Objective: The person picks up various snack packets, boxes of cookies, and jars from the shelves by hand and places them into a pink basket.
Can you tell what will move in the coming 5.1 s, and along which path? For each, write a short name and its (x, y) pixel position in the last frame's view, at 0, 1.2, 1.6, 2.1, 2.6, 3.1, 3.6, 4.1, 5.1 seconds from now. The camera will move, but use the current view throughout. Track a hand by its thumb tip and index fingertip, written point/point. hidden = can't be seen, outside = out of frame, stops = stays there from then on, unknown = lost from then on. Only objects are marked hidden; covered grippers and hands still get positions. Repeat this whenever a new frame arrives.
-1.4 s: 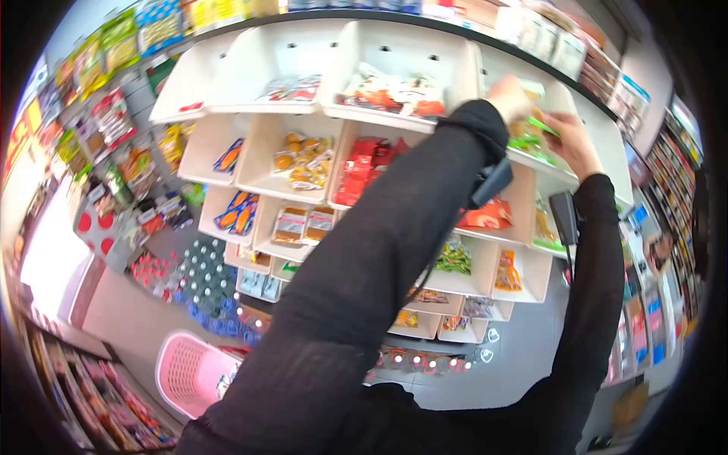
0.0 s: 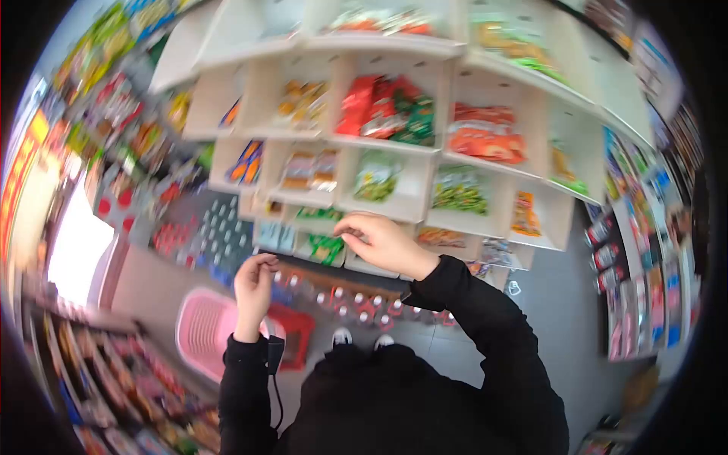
white and red chicken foot packet: hidden (251, 327) (261, 330) (228, 332) (230, 298) (325, 276) (403, 135) (371, 118) (322, 133)
left hand: (266, 266)/(272, 259) (239, 349)/(238, 347) (256, 342)/(259, 340) (226, 339)/(228, 338) (227, 309)/(227, 309) (314, 288)/(316, 276) (368, 171)/(369, 146) (336, 148)/(340, 132) (286, 150)/(290, 142)
right hand: (347, 239)/(340, 231) (252, 340)/(254, 337) (265, 334)/(271, 323) (229, 326)/(232, 325) (245, 304)/(253, 303) (352, 298)/(350, 298) (438, 168)/(423, 165) (399, 145)/(389, 147) (339, 154)/(340, 160)

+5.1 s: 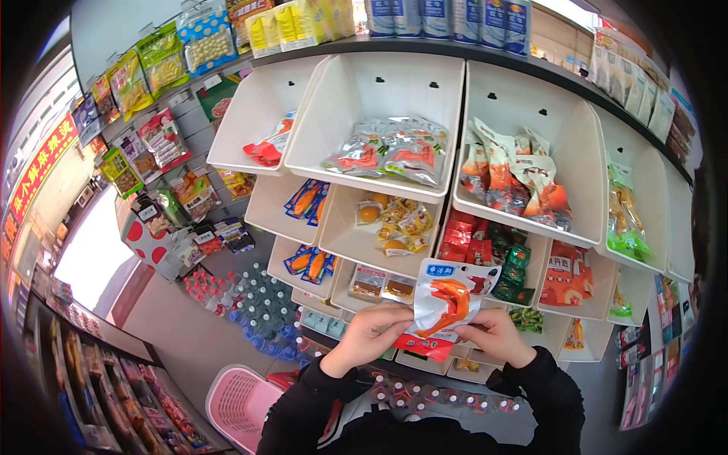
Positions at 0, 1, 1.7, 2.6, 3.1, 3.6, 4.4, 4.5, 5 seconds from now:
white and red chicken foot packet: (446, 307) (306, 263) (240, 152) hidden hidden hidden hidden hidden hidden
cream and orange roasted snack packet: (279, 422) (279, 422) (279, 422) (279, 422) (279, 422) (283, 423) (265, 416) (254, 411) (333, 399)
left hand: (408, 325)/(414, 316) (286, 286)/(288, 270) (238, 139)/(243, 128) (263, 370)/(263, 366) (268, 438)/(270, 434) (294, 434)/(292, 433) (254, 419)/(256, 419) (241, 414)/(243, 414) (320, 415)/(319, 405)
right hand: (459, 331)/(456, 332) (335, 283)/(331, 283) (263, 160)/(266, 157) (367, 379)/(360, 377) (318, 423)/(313, 421) (288, 419)/(290, 420) (265, 411)/(268, 413) (254, 407)/(257, 408) (346, 410)/(343, 405)

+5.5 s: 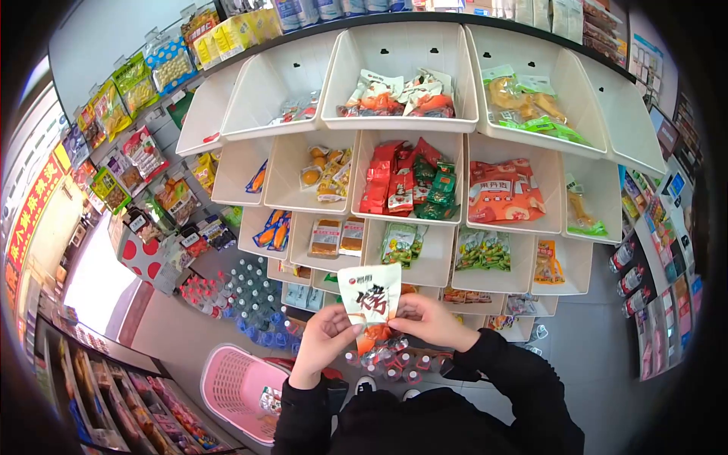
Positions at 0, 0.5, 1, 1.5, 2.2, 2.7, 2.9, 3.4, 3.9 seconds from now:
cream and orange roasted snack packet: (373, 307) (401, 46) (399, 91) (377, 98) stops
small silver and red snack packet: hidden hidden hidden hidden (283, 408) (283, 408) (282, 411) (281, 412) (256, 402)
left hand: (357, 327)/(356, 308) (373, 57)/(372, 41) (374, 82)/(377, 65) (320, 228)/(329, 212) (264, 426)/(264, 422) (268, 410)/(270, 408) (289, 421)/(287, 418) (290, 418)/(288, 413) (242, 402)/(245, 401)
right hand: (392, 324)/(385, 312) (412, 58)/(414, 57) (416, 75)/(419, 72) (416, 201)/(408, 190) (312, 388)/(309, 387) (270, 390)/(271, 391) (276, 401)/(276, 400) (272, 405)/(274, 401) (241, 393)/(240, 391)

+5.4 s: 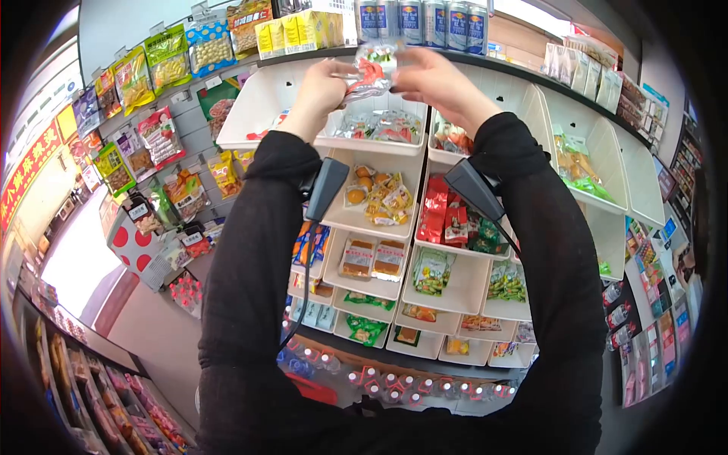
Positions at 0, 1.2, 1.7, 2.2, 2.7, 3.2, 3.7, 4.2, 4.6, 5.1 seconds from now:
small silver and red snack packet: (373, 71) hidden hidden hidden hidden hidden hidden hidden (373, 127) (373, 127)
green-edged silver chicken wing packet: (285, 419) (285, 419) (285, 419) (287, 422) (266, 420) (239, 405) (354, 391) (427, 378) (435, 359) (393, 320)
left hand: (346, 88)/(357, 73) (264, 435)/(263, 428) (256, 433)/(255, 429) (290, 435)/(287, 436) (265, 421)/(269, 421) (238, 416)/(236, 413) (357, 413)/(353, 407) (436, 398)/(434, 391) (437, 374)/(433, 369) (382, 328)/(372, 328)
right hand: (396, 78)/(392, 67) (369, 378)/(360, 374) (275, 416)/(265, 408) (290, 423)/(292, 418) (264, 417)/(268, 414) (256, 413)/(262, 408) (385, 414)/(390, 411) (466, 404)/(462, 400) (470, 384)/(470, 384) (409, 338)/(410, 338)

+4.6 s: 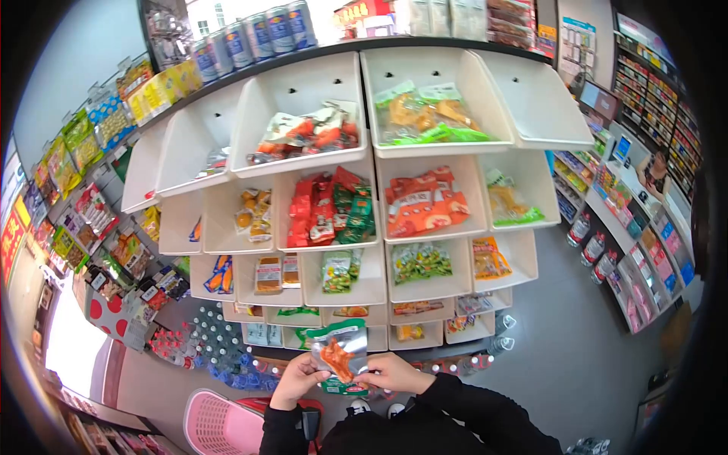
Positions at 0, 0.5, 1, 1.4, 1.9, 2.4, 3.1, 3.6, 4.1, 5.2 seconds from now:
green-edged silver chicken wing packet: (339, 357) (274, 322) (236, 311) (199, 290) (175, 280) (198, 280) (248, 278) (294, 279) (317, 302) (347, 365)
left hand: (327, 373)/(321, 368) (261, 336)/(255, 337) (229, 327)/(223, 328) (191, 307)/(188, 303) (171, 296)/(170, 291) (195, 300)/(193, 295) (244, 297)/(243, 287) (283, 300)/(283, 291) (305, 316)/(304, 312) (335, 373)/(335, 367)
right hand: (357, 381)/(364, 381) (285, 342)/(290, 342) (243, 329)/(248, 330) (212, 310)/(215, 310) (189, 290)/(190, 292) (218, 298)/(220, 298) (273, 297)/(276, 298) (315, 306)/(319, 307) (332, 326)/(330, 324) (360, 381)/(357, 381)

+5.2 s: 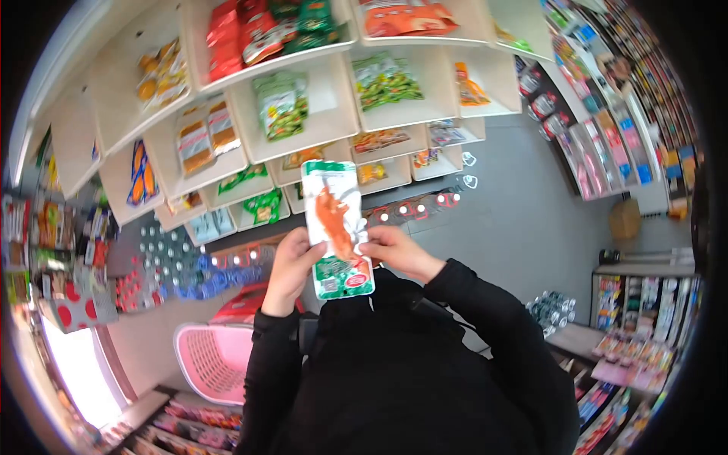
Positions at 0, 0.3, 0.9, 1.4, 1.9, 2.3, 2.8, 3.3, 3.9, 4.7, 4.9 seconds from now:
green-edged silver chicken wing packet: (337, 230) (325, 223) (334, 186) (375, 144) (430, 106) (416, 99) (384, 101) (362, 102) (343, 106) hidden hidden
left hand: (325, 246)/(323, 238) (311, 241)/(309, 234) (318, 215)/(312, 209) (360, 178)/(354, 164) (422, 132)/(416, 119) (406, 124)/(403, 113) (375, 123)/(366, 116) (357, 127)/(349, 118) (339, 136)/(327, 141) unknown
right hand: (361, 247)/(354, 248) (348, 244)/(344, 244) (361, 219)/(352, 216) (430, 173)/(426, 177) (478, 122)/(470, 124) (466, 107)/(457, 109) (436, 103)/(427, 104) (416, 106)/(408, 108) (389, 116)/(384, 119) unknown

